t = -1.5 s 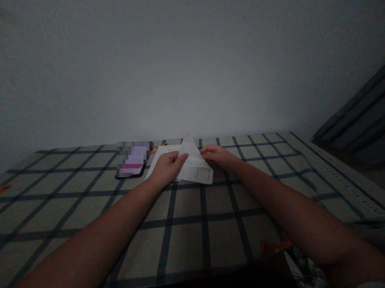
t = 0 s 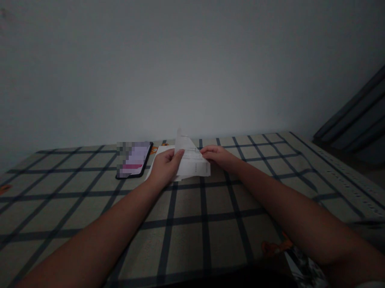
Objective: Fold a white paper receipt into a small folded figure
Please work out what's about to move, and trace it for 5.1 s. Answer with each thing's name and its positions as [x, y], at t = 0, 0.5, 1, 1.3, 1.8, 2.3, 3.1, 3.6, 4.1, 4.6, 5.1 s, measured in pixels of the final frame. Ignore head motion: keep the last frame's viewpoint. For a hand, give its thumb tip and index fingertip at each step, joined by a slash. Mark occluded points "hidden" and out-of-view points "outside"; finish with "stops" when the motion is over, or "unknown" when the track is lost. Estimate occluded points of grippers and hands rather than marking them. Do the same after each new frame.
white printed paper receipt: [189, 158] [187, 156] [186, 155] [186, 156] [197, 170] [197, 175] [197, 184] [196, 184] [195, 180] [189, 171] [180, 164]
left hand: [184, 151]/[184, 161] [182, 150]/[183, 156] [180, 149]/[181, 153] [180, 148]/[181, 154] [193, 160]/[194, 166] [194, 165]/[195, 170] [195, 163]/[193, 164] [194, 164]/[191, 167] [193, 159]/[191, 159] [183, 150]/[181, 151] [172, 145]/[170, 146]
right hand: [202, 158]/[199, 156] [201, 157]/[200, 156] [200, 155]/[200, 156] [202, 155]/[201, 156] [201, 157]/[199, 156] [201, 155]/[201, 159] [197, 166]/[199, 165] [197, 165]/[198, 164] [198, 164]/[198, 164] [201, 162]/[201, 163] [203, 160]/[204, 160]

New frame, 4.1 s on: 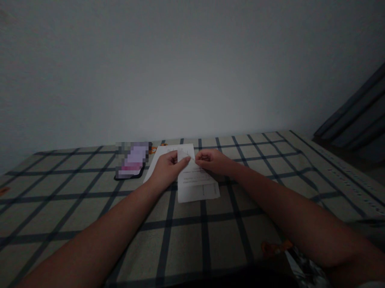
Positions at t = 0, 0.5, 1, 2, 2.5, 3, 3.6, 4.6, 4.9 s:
white printed paper receipt: [194, 180] [187, 171] [179, 165] [202, 186] [204, 185] [205, 182] [193, 164] [185, 146] [189, 153]
left hand: [192, 159]/[190, 159] [181, 150]/[180, 151] [171, 145]/[169, 146] [193, 166]/[192, 165] [186, 161]/[185, 159] [176, 153]/[176, 151] unknown
right hand: [197, 164]/[197, 164] [200, 162]/[200, 163] [202, 160]/[203, 160] [197, 169]/[200, 171] [199, 168]/[202, 170] [200, 166]/[203, 168] [199, 154]/[197, 153] [209, 141]/[206, 144] [202, 147]/[201, 147]

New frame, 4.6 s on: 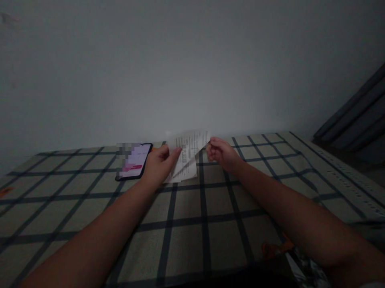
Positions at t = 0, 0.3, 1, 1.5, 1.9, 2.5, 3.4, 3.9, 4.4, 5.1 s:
white printed paper receipt: [186, 147] [189, 154] [187, 161] stops
left hand: [182, 151]/[182, 151] [187, 153]/[187, 151] [175, 152]/[181, 154] [185, 153]/[180, 141] [186, 154]/[187, 154] [186, 153]/[188, 154] [183, 153]/[187, 150] stops
right hand: [210, 143]/[206, 145] [202, 148]/[202, 148] [206, 152]/[202, 153] [202, 152]/[200, 138] [201, 149]/[199, 150] [202, 147]/[202, 151] [200, 150]/[199, 151] [200, 151]/[200, 154] [200, 150]/[203, 155] [201, 150]/[201, 152]

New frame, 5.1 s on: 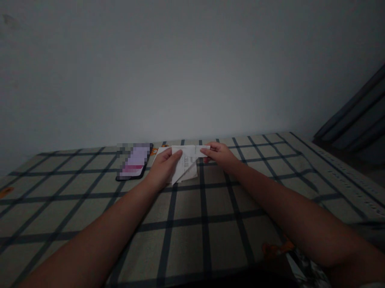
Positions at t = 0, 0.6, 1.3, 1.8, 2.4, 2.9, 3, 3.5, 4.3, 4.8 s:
white printed paper receipt: [187, 158] [187, 158] [186, 163] [188, 164] [187, 168] [188, 167] [189, 166] [194, 161] [203, 175] [203, 175]
right hand: [201, 151]/[201, 153] [199, 153]/[199, 154] [200, 152]/[198, 155] [199, 155]/[198, 158] [199, 155]/[199, 159] [200, 155]/[201, 159] [199, 156]/[200, 160] [199, 154]/[201, 160] [196, 161]/[197, 165] [197, 160]/[197, 165]

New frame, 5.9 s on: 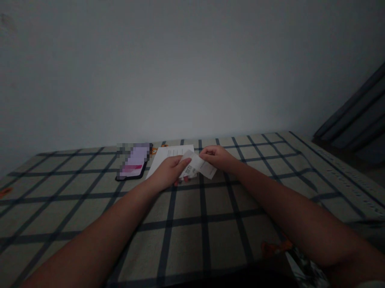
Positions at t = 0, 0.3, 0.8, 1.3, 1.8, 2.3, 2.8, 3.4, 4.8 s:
white printed paper receipt: [196, 164] [195, 163] [191, 159] [187, 155] [188, 156] [191, 159] [189, 152] [194, 149] [192, 158]
left hand: [193, 160]/[194, 170] [192, 159]/[192, 169] [188, 156]/[187, 166] [184, 154]/[183, 164] [183, 152]/[182, 161] [187, 156]/[187, 168] [179, 148]/[190, 164] [186, 161]/[192, 145] [184, 158]/[180, 144]
right hand: [200, 157]/[201, 161] [201, 158]/[199, 159] [201, 156]/[194, 151] [202, 158]/[194, 148] [203, 156]/[194, 144] [199, 154]/[197, 157] [202, 149]/[199, 148] [204, 142]/[201, 151] [202, 154]/[201, 155]

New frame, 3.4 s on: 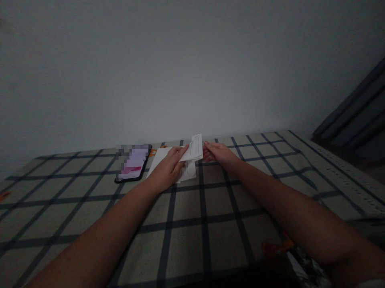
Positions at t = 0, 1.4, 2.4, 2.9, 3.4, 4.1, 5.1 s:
white printed paper receipt: [193, 150] [192, 158] [196, 182] [198, 187] [201, 187] [195, 180] [180, 169]
left hand: [185, 162]/[191, 146] [183, 159]/[179, 145] [190, 161]/[191, 164] unknown
right hand: [203, 142]/[201, 152] [201, 155]/[200, 156] [198, 165]/[200, 163] [197, 166]/[198, 166] [196, 167]/[198, 167] [199, 165]/[200, 164] [203, 156]/[205, 157]

